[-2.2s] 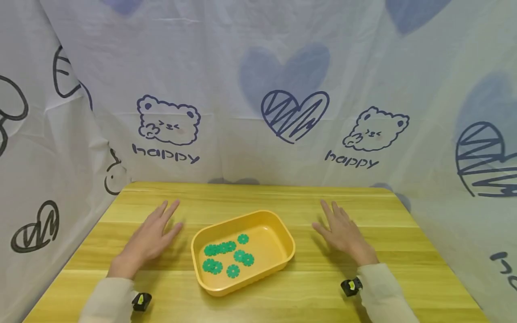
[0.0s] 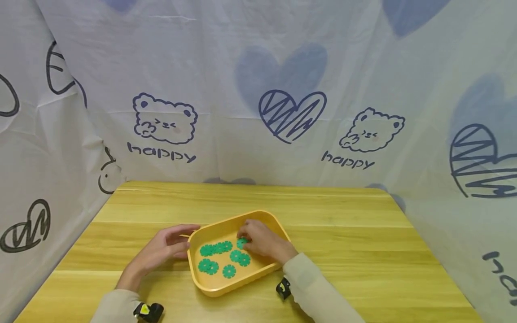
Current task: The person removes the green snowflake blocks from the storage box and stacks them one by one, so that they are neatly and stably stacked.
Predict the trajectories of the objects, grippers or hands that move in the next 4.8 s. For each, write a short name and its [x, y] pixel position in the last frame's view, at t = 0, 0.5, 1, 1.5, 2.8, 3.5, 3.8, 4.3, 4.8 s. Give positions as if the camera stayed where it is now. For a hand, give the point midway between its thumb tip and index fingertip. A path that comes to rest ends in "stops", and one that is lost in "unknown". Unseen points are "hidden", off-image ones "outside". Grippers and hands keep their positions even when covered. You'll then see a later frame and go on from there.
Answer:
green snowflake block: [242, 243] [244, 246] [250, 242] [273, 228] [318, 238] stops
right hand: [238, 239] [242, 242] [249, 238] [270, 226] [311, 235] [309, 231] [290, 222] [253, 242] [243, 254]

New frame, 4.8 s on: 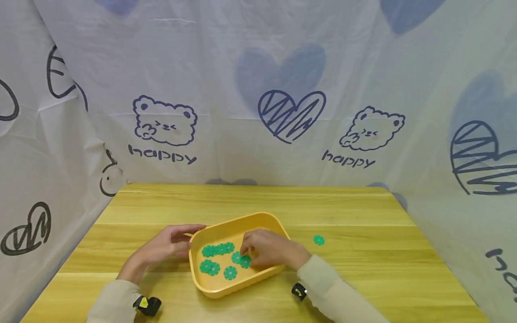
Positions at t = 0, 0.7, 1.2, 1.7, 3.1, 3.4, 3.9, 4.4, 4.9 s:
green snowflake block: [246, 262] [248, 261] [251, 254] [260, 243] [316, 236] stops
right hand: [244, 254] [246, 255] [251, 250] [259, 240] [311, 234] stops

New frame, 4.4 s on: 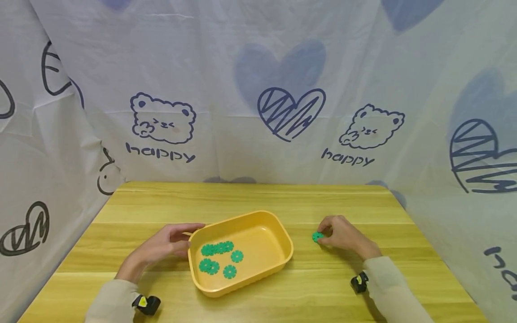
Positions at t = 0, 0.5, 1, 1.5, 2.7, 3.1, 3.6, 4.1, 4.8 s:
green snowflake block: [237, 257] [237, 257] [237, 257] [237, 257] [237, 257] [237, 257] [237, 257] [238, 257] [245, 250]
right hand: [312, 234] [313, 234] [313, 235] [311, 223] [252, 237] [243, 248] [237, 251] [238, 251] [245, 247]

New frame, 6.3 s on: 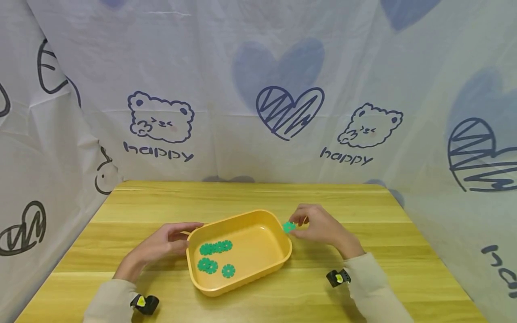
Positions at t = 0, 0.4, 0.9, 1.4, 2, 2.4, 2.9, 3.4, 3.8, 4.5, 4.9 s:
green snowflake block: [289, 228] [307, 227] [316, 232] [317, 234] stops
right hand: [286, 226] [304, 226] [312, 229] [313, 232] [313, 232] [313, 233] [313, 231] [315, 228] [295, 223] [248, 248] [235, 259]

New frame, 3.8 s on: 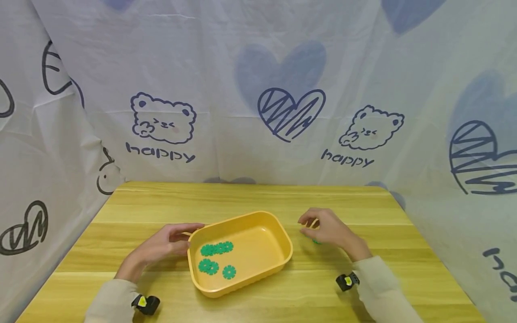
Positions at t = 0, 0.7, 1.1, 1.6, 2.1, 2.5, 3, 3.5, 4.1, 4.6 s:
green snowflake block: [229, 272] [229, 272] [229, 272] [229, 272] [232, 266] [235, 264] [249, 251] [272, 238] [303, 231] [316, 233]
right hand: [296, 225] [249, 249] [236, 260] [228, 265] [232, 261] [236, 258] [249, 247] [270, 236] [300, 229] [312, 231]

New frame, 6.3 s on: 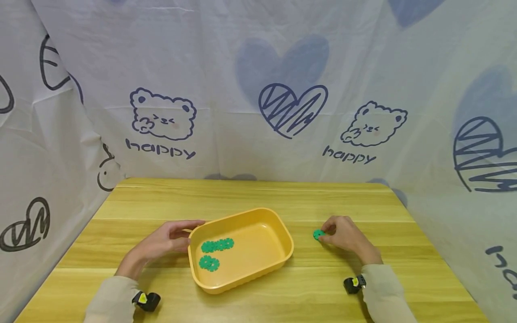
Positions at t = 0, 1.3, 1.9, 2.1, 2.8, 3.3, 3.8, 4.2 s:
right hand: [315, 232] [284, 226] [250, 234] [241, 237] [218, 250] [210, 255] stops

